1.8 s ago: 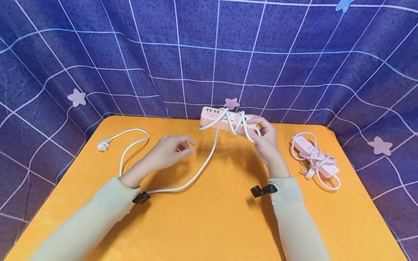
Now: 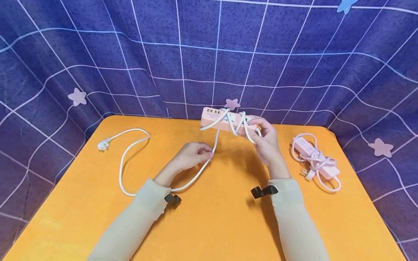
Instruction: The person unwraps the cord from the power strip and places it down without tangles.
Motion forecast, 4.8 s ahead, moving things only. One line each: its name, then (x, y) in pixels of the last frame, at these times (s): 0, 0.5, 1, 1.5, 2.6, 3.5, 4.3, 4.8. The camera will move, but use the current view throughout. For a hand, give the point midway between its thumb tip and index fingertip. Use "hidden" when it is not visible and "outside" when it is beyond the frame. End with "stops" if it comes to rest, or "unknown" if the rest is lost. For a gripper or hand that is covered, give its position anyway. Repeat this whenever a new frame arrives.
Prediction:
left hand: (209, 155) (207, 151) (204, 147) (203, 144) (197, 137) (188, 126) (178, 123) (174, 153)

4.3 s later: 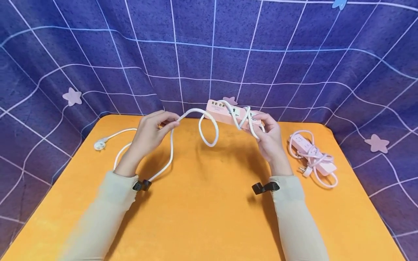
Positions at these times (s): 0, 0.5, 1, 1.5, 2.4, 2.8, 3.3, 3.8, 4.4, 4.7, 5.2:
left hand: (174, 122) (171, 152) (171, 179) (172, 197) (181, 171) (192, 147) (199, 133) (205, 130) (207, 131) (203, 128) (197, 122)

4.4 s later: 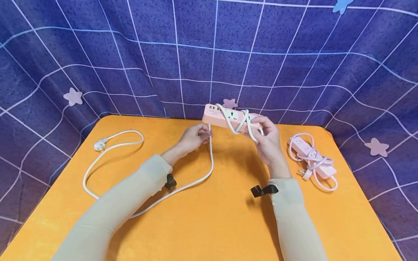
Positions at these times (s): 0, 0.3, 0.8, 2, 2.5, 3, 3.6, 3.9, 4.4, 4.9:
left hand: (207, 133) (203, 129) (198, 124) (190, 109) (185, 106) (180, 105) (170, 110) (165, 118) (164, 136) (162, 148)

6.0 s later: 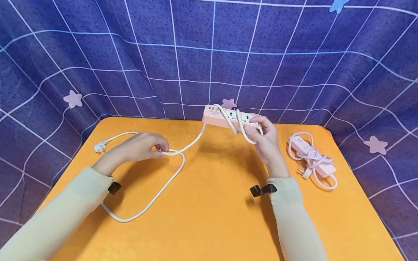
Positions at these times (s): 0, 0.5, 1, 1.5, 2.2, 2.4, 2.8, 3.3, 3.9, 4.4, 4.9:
left hand: (161, 155) (169, 142) (183, 122) (187, 118) (187, 115) (187, 113) (184, 111) (177, 115) (165, 136) (164, 155) (167, 169)

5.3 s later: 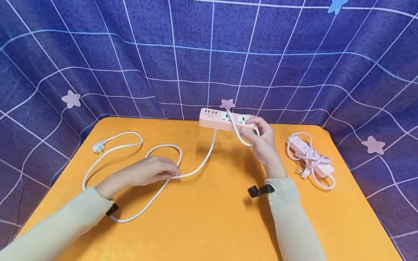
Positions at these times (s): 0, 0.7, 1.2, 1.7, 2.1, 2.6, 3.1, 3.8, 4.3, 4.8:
left hand: (172, 177) (175, 172) (189, 148) (201, 141) (207, 144) (210, 147) (204, 139) (192, 124) (178, 117) (163, 120)

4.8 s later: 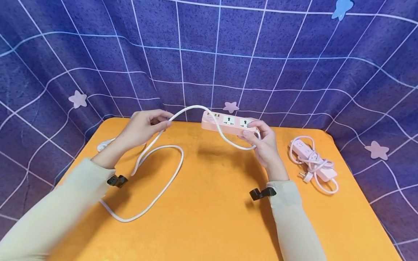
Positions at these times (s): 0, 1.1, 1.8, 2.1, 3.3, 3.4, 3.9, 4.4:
pink power strip with white cord: (229, 124) (225, 124) (202, 121) (190, 123) (169, 131) (168, 131) (163, 132) (163, 132)
left hand: (168, 121) (149, 153) (139, 172) (136, 182) (126, 198) (125, 198) (121, 200) (121, 200)
right hand: (243, 130) (237, 130) (210, 125) (196, 124) (177, 128) stops

